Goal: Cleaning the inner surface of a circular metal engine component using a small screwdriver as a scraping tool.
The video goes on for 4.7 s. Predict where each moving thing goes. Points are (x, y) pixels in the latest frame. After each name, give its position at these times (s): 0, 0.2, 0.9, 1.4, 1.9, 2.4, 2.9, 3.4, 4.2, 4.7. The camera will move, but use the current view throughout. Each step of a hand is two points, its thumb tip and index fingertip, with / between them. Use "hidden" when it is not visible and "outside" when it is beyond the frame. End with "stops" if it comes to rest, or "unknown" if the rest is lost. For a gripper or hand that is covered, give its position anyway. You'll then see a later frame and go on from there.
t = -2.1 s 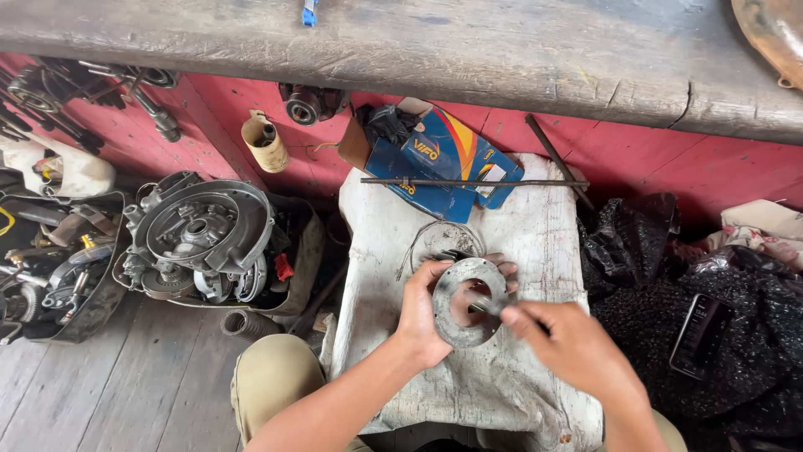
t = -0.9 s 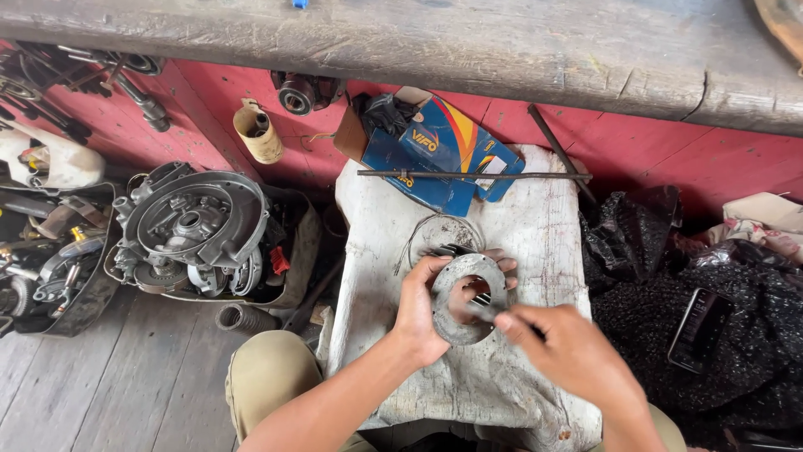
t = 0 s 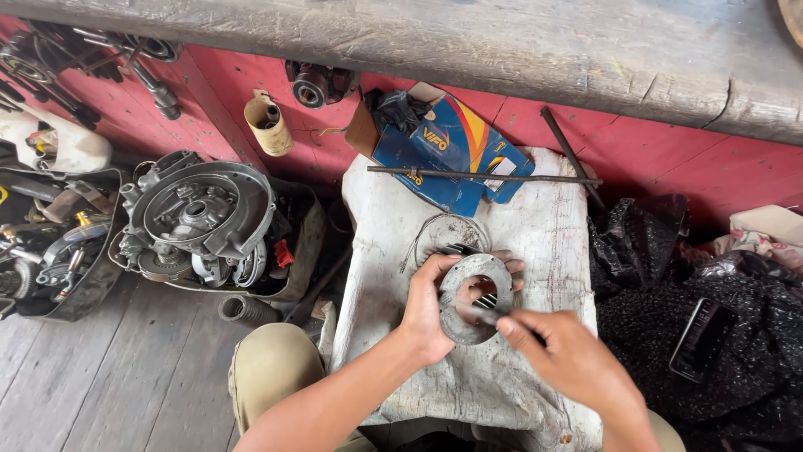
small metal scraping tool: (497, 320) (509, 299) (501, 315) (503, 306) (524, 284) (504, 306) (496, 317) (522, 290) (498, 319) (507, 300)
right hand: (501, 326)/(512, 350) (519, 309)/(525, 336) (506, 320)/(517, 352) (510, 312)/(528, 346) (536, 295)/(551, 327) (512, 314)/(512, 336) (500, 321)/(525, 354) (534, 299)/(564, 331) (505, 325)/(514, 354) (516, 308)/(509, 303)

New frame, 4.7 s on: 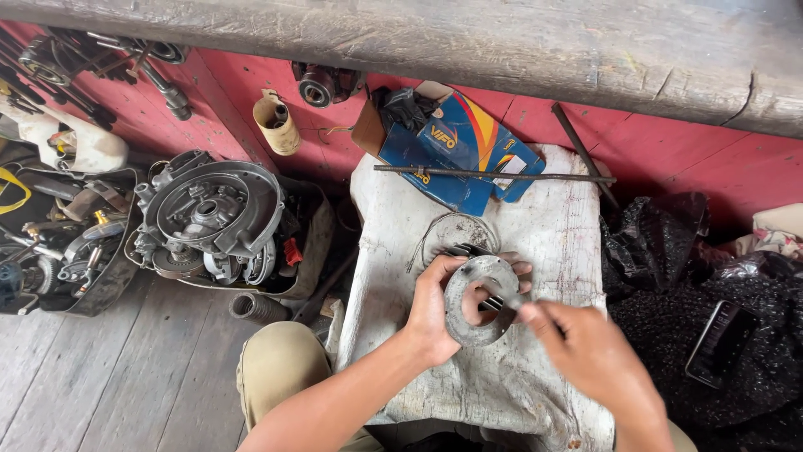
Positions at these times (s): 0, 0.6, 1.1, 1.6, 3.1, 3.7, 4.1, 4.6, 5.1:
small metal scraping tool: (516, 301) (519, 298) (524, 299) (498, 325) (499, 328) (502, 324) (521, 302) (499, 328) (523, 297)
right hand: (525, 310)/(518, 304) (527, 306)/(542, 341) (534, 305)/(544, 341) (503, 328)/(531, 361) (505, 331)/(535, 363) (507, 326)/(536, 359) (532, 308)/(546, 343) (505, 331)/(529, 362) (531, 305)/(539, 339)

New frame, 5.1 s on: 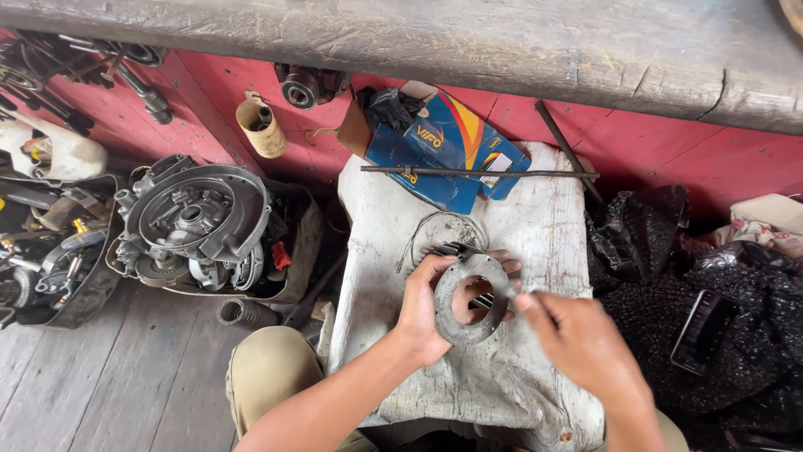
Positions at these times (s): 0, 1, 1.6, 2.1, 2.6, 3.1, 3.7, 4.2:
small metal scraping tool: (512, 293) (484, 322) (485, 320) (506, 295) (507, 299) (484, 322) (490, 316) (516, 286)
right hand: (520, 300)/(529, 333) (489, 326)/(520, 356) (491, 324)/(517, 353) (513, 302)/(500, 309) (515, 306)/(537, 342) (489, 324)/(524, 352) (494, 321)/(523, 356) (527, 296)/(558, 331)

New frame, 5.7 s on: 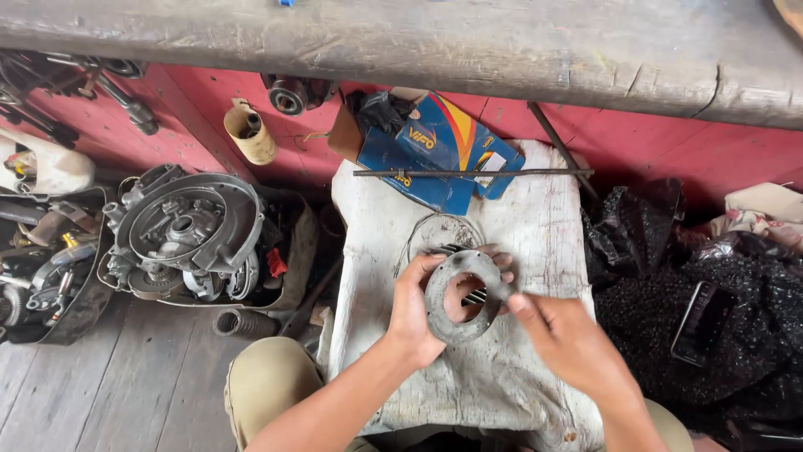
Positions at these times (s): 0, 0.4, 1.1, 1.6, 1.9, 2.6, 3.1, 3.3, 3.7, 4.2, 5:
small metal scraping tool: (504, 293) (485, 325) (505, 306) (482, 331) (479, 334) (511, 296) (499, 319) (490, 321) (510, 298) (496, 317) (480, 336)
right hand: (512, 300)/(545, 333) (496, 325)/(528, 354) (517, 313)/(555, 346) (491, 333)/(518, 363) (486, 337)/(516, 367) (519, 300)/(551, 336) (507, 321)/(517, 360) (501, 326)/(529, 358) (521, 304)/(548, 338) (504, 321)/(498, 346) (487, 339)/(514, 367)

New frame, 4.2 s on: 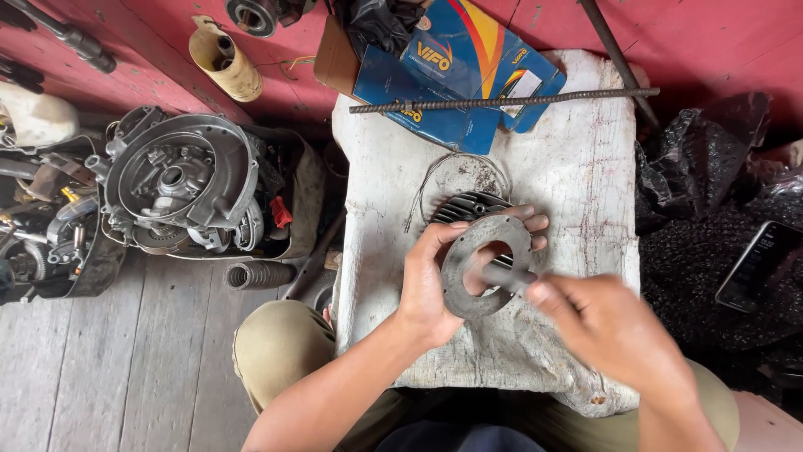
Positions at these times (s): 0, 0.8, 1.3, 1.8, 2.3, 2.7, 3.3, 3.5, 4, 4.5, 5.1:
small metal scraping tool: (522, 284) (502, 306) (523, 277) (543, 263) (502, 304) (533, 273) (534, 267) (507, 289) (537, 258) (529, 271) (526, 278)
right hand: (531, 291)/(522, 314) (510, 311)/(540, 339) (531, 285)/(558, 324) (553, 272)/(583, 311) (510, 310)/(538, 339) (542, 281)/(555, 322) (545, 275)/(564, 313) (513, 295)/(544, 329) (548, 269)/(571, 313) (543, 282)/(525, 275) (541, 289)/(539, 307)

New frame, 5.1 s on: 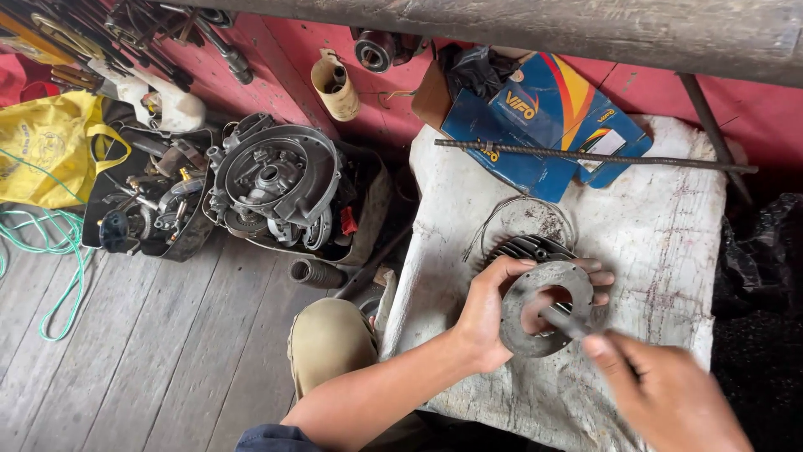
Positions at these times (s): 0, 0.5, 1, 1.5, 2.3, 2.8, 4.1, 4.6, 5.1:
small metal scraping tool: (578, 330) (556, 344) (601, 321) (588, 331) (560, 355) (567, 336) (599, 314) (589, 327) (585, 334)
left hand: (534, 261)/(597, 266) (536, 260)/(599, 266) (536, 267)/(603, 268) (537, 266)/(604, 271) (536, 266)/(599, 271) (533, 267)/(599, 273) (538, 270)/(607, 280) (533, 264)/(601, 273) (534, 265)/(602, 273)
right hand: (593, 344)/(588, 364) (570, 355)/(578, 379) (616, 339)/(624, 365) (595, 342)/(608, 383) (567, 360)/(599, 400) (574, 345)/(596, 388) (610, 330)/(629, 373) (599, 343)/(613, 379) (592, 345)/(619, 388)

